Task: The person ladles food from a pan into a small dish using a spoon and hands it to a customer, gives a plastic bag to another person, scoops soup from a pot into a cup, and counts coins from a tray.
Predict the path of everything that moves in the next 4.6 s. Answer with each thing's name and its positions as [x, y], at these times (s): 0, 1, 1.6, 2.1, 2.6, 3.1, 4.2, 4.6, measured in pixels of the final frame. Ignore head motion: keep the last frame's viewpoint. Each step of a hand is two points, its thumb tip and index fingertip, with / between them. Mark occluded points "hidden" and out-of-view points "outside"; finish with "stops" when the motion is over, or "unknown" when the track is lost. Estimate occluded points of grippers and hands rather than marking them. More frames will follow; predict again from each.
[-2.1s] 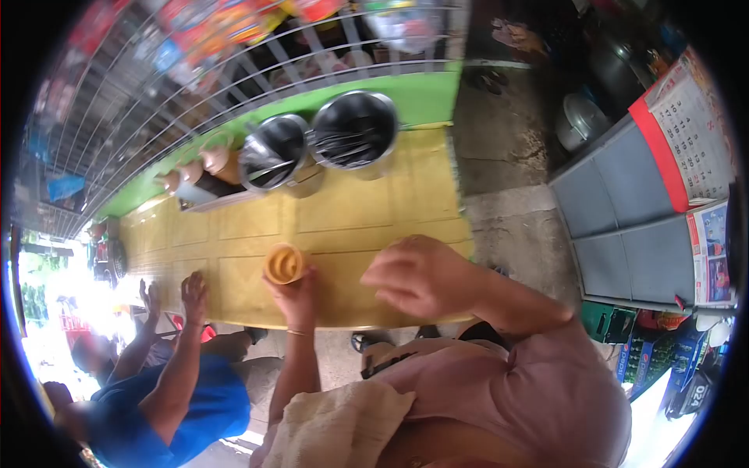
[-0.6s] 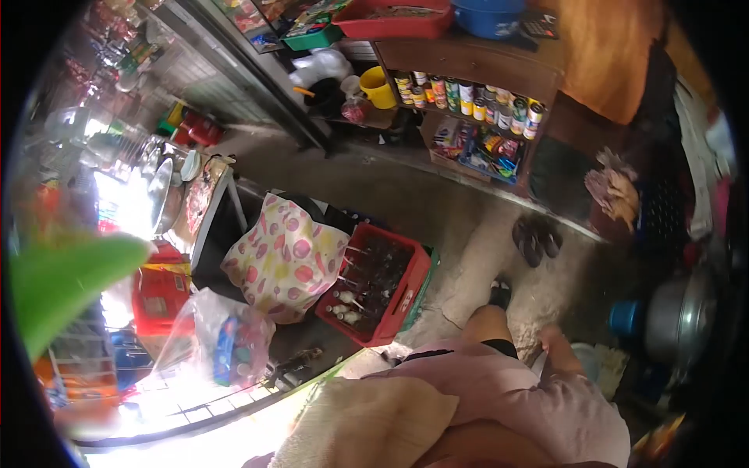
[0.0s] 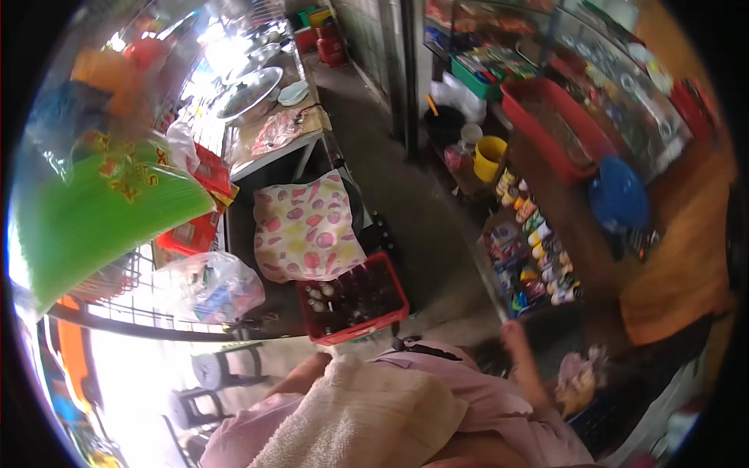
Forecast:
small white dish with green leaf pattern: [294, 92] [294, 92] [291, 91] [308, 50] [305, 37] [287, 32] [278, 29] [277, 31]
round glass lid with green knob: [260, 56] [260, 56] [260, 56] [260, 56] [258, 52] [254, 47] [247, 77] [247, 77]
left hand: [333, 367]/[335, 364] [366, 170]/[362, 170] [306, 85]/[302, 84] [313, 37]/[314, 32] [258, 46]/[253, 45] [250, 41]/[248, 41] [281, 37]/[275, 36] [276, 38]/[274, 37]
right hand: [503, 324]/[504, 328] [424, 174]/[420, 172] [362, 95]/[360, 95] [304, 43]/[302, 54] [299, 25]/[294, 35] [282, 21]/[278, 31] [276, 17]/[270, 24] [274, 18]/[268, 25]

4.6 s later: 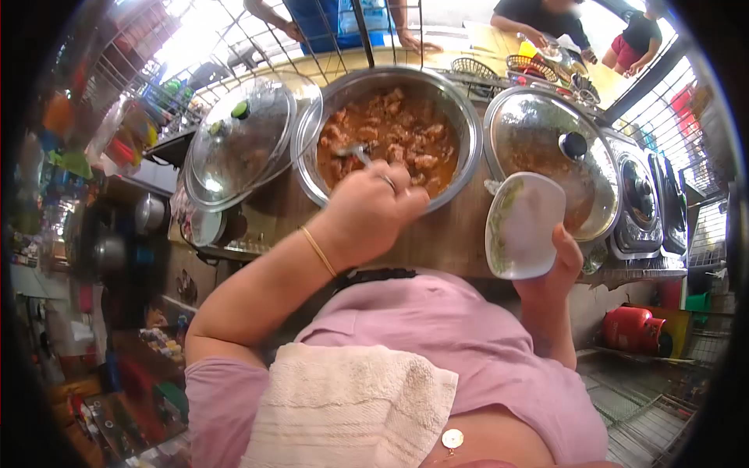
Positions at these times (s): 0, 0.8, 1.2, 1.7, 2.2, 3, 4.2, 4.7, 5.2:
small white dish with green leaf pattern: [524, 226] [477, 249] [447, 230] [452, 231] [439, 207] [424, 195] [440, 203] [399, 166] [403, 164]
metal serving spoon: [362, 157] [316, 186] [324, 190] [338, 191] [325, 174] [322, 165] [342, 179] [333, 148] [331, 162]
left hand: [398, 211]/[406, 204] [290, 190]/[287, 190] [287, 206]/[287, 206] [302, 197]/[300, 200] [277, 198]/[278, 193] [257, 210]/[261, 195] [289, 196]/[292, 194] [262, 175]/[267, 173] [267, 207]/[264, 192]
right hand: [572, 226]/[533, 191] [523, 231]/[484, 215] [488, 205]/[451, 200] [493, 207]/[458, 200] [481, 184]/[444, 178] [483, 165]/[426, 158] [492, 180]/[449, 171] [454, 134]/[403, 129] [465, 130]/[403, 124]

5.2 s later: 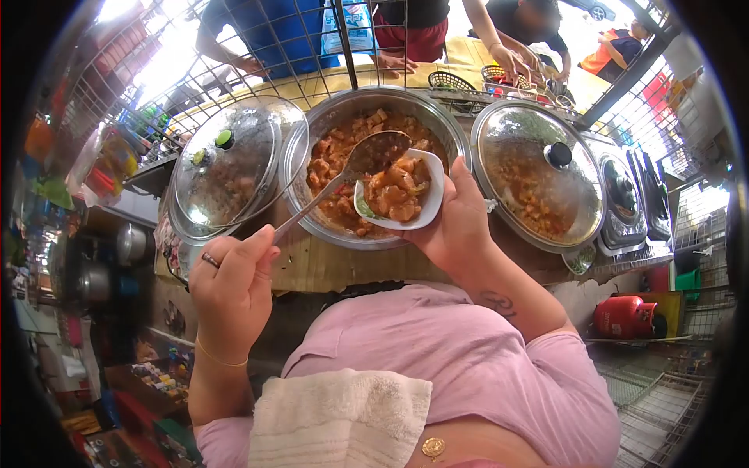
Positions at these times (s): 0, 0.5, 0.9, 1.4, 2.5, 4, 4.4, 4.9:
small white dish with green leaf pattern: [400, 191] [429, 214] [446, 236] hidden [429, 220] hidden [419, 207] [415, 190]
metal serving spoon: [325, 192] [301, 197] [326, 206] [317, 218] [323, 218] [332, 204] [330, 191] [329, 204]
left hand: [270, 245]/[268, 231] [274, 226]/[274, 220] [298, 213]/[299, 211] [287, 226]/[286, 223] [297, 246]/[295, 233] [280, 218]/[287, 217] [267, 237]/[270, 225] [269, 257]/[271, 244]
right hand: [461, 153]/[399, 150] [494, 180]/[433, 182] [511, 203]/[450, 203] unknown

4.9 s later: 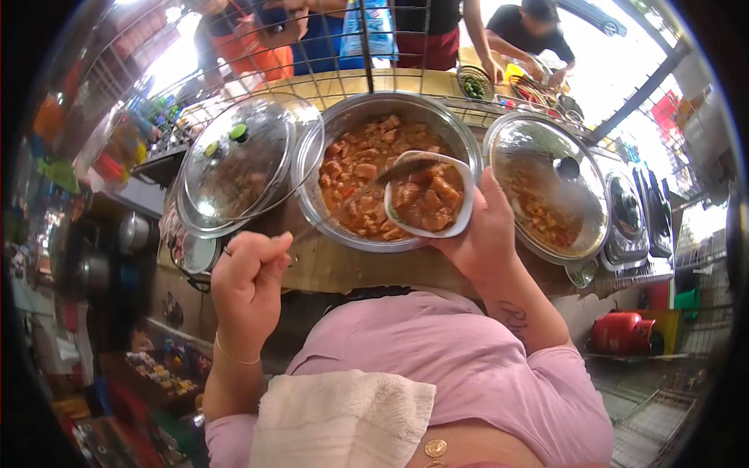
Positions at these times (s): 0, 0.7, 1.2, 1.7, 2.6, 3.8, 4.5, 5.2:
small white dish with green leaf pattern: [428, 195] [455, 211] [454, 213] [465, 214] [410, 185] [474, 159] [497, 156] [500, 156]
metal serving spoon: [345, 204] [335, 204] [355, 113] [353, 132] [328, 187] [342, 201] [371, 202] [392, 173]
left hand: [282, 253]/[285, 240] [307, 217]/[304, 214] [320, 130]/[325, 126] [322, 129]/[322, 133] [263, 238]/[265, 222] [299, 217]/[303, 211] [326, 221]/[334, 211] [364, 166]/[367, 170]
right hand: [492, 164]/[431, 160] [519, 184]/[464, 178] [515, 188]/[463, 180] [529, 189]/[473, 181] [470, 160]/[415, 150] [538, 148]/[485, 132] [558, 147]/[506, 132] [564, 150]/[510, 131]

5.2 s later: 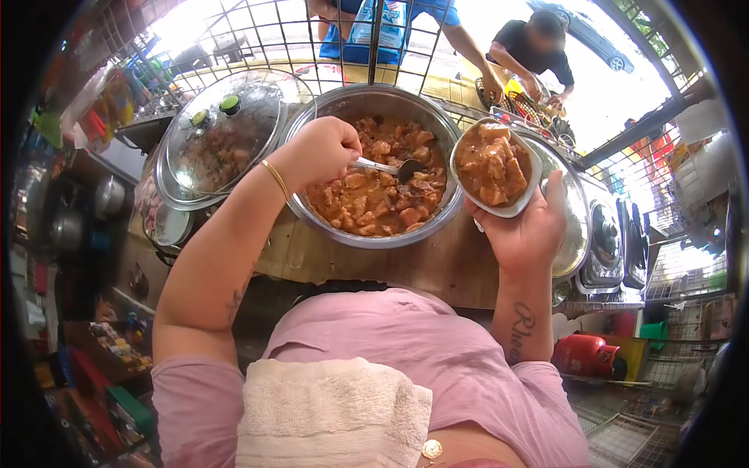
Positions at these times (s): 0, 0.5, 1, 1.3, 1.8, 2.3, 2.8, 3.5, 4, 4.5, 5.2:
small white dish with green leaf pattern: [495, 167] [492, 171] [408, 168] [403, 175] [459, 92] [480, 56] [461, 50] [435, 39] [377, 83] stops
round glass lid with green knob: [241, 129] [241, 129] [241, 129] [241, 129] [241, 129] [241, 129] [241, 127] [336, 157] [371, 161] [373, 155] [373, 155]
metal serving spoon: [380, 167] [351, 158] [349, 129] [345, 137] [317, 172] [331, 206] stops
left hand: [355, 157]/[357, 161] [302, 156]/[308, 158] [265, 155]/[277, 140] [248, 160]/[259, 146] [283, 212]/[284, 197] [312, 222]/[298, 189] [237, 111]/[223, 95] [342, 128]/[352, 116] [389, 146]/[390, 136] [214, 187]/[209, 158] [150, 232]/[149, 230]
right hand: [560, 171]/[509, 144] [559, 171]/[516, 145] [498, 145]/[431, 130] [489, 141]/[416, 133] [530, 84]/[478, 69] [527, 55]/[493, 42] [506, 40]/[478, 34] [476, 28]/[445, 25] [487, 18]/[480, 28] [580, 44]/[580, 44] [169, 268]/[172, 254]

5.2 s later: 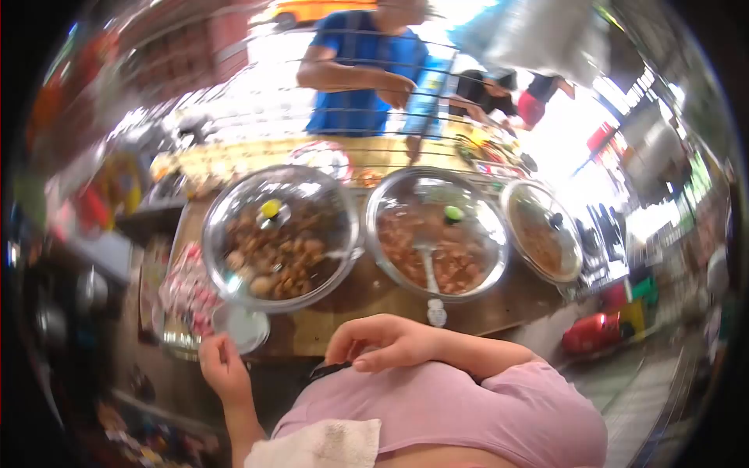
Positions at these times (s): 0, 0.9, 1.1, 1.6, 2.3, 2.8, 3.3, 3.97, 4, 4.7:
small clear plastic bag: hidden hidden hidden hidden hidden hidden [678, 151] [678, 154] [679, 155] [690, 171]
left hand: [225, 342]/[224, 339] [466, 278]/[450, 277] [527, 278]/[511, 274] [548, 262]/[540, 259] [600, 280]/[594, 278] [604, 282]/[601, 279] [683, 205]/[686, 202] [694, 144]/[694, 137] [695, 144]/[694, 138] [684, 198]/[685, 197]
right hand: [357, 370]/[334, 358] [639, 176]/[636, 175] [649, 187]/[647, 186] [672, 196]/[670, 194] [681, 130]/[680, 133] [680, 150]/[679, 148] [689, 146]/[691, 150] [696, 149]/[693, 146] [697, 150]/[694, 147] [685, 141]/[688, 137]

